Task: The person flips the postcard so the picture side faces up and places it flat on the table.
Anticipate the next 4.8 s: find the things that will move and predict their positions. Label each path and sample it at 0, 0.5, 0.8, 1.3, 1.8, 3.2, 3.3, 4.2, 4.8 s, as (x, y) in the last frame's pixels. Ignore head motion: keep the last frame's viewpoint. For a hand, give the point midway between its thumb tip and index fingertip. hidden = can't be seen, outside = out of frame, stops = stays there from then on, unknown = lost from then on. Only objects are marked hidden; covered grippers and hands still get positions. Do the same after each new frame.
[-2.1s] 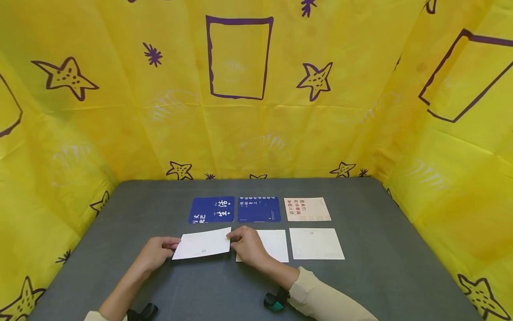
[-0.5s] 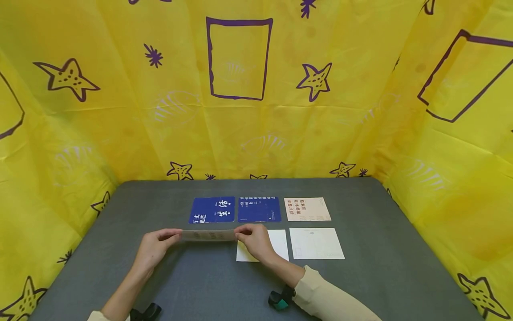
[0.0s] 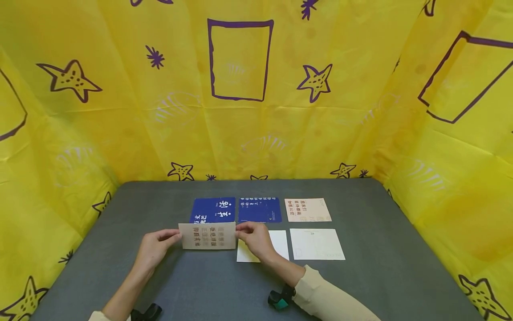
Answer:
left hand: (176, 236) (175, 237) (175, 238) (175, 235) (177, 239) (179, 246) (179, 245) (211, 240) (231, 245)
right hand: (231, 234) (230, 234) (230, 234) (229, 233) (229, 234) (231, 244) (231, 244) (246, 242) (267, 239)

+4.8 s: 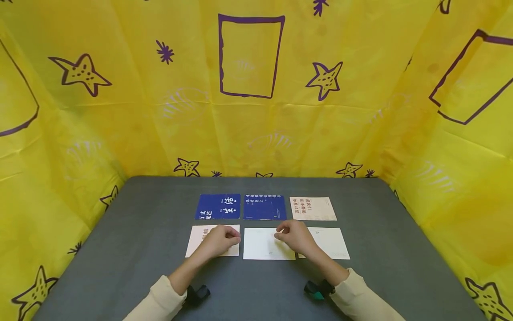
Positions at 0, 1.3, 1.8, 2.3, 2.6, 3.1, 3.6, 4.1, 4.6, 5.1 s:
white postcard with dark green text: (269, 243) (269, 243) (270, 243) (270, 242) (271, 241) (270, 234) (270, 232) (269, 229) stops
left hand: (237, 242) (244, 245) (242, 246) (241, 245) (241, 244) (242, 239) (243, 234) (241, 232) stops
right hand: (273, 237) (287, 240) (293, 242) (294, 242) (294, 241) (294, 235) (294, 231) stops

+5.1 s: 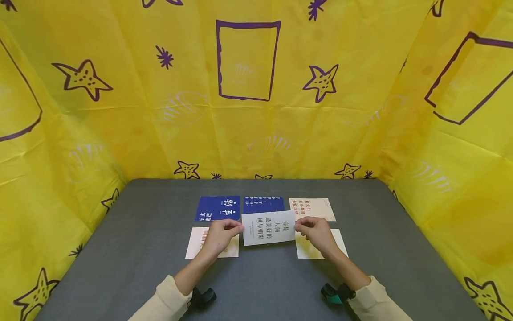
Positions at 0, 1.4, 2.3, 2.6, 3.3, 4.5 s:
white postcard with dark green text: (269, 228) (267, 232) (266, 236) stops
left hand: (240, 230) (239, 232) (238, 238) (237, 239) (243, 238) (295, 244)
right hand: (293, 228) (290, 232) (288, 239) (288, 240) (296, 238) (340, 242)

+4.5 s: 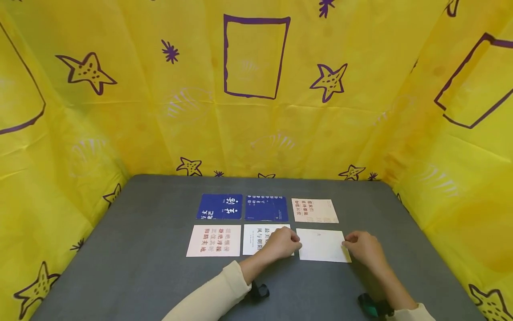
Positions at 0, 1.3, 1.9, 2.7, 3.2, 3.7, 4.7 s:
red postcard with white back: (323, 245) (323, 244) (324, 244) (325, 239) (324, 233) stops
left hand: (297, 246) (299, 243) (298, 240) (297, 237) (298, 233) (298, 233) (294, 231)
right hand: (344, 244) (342, 244) (342, 247) (345, 245) (346, 237) stops

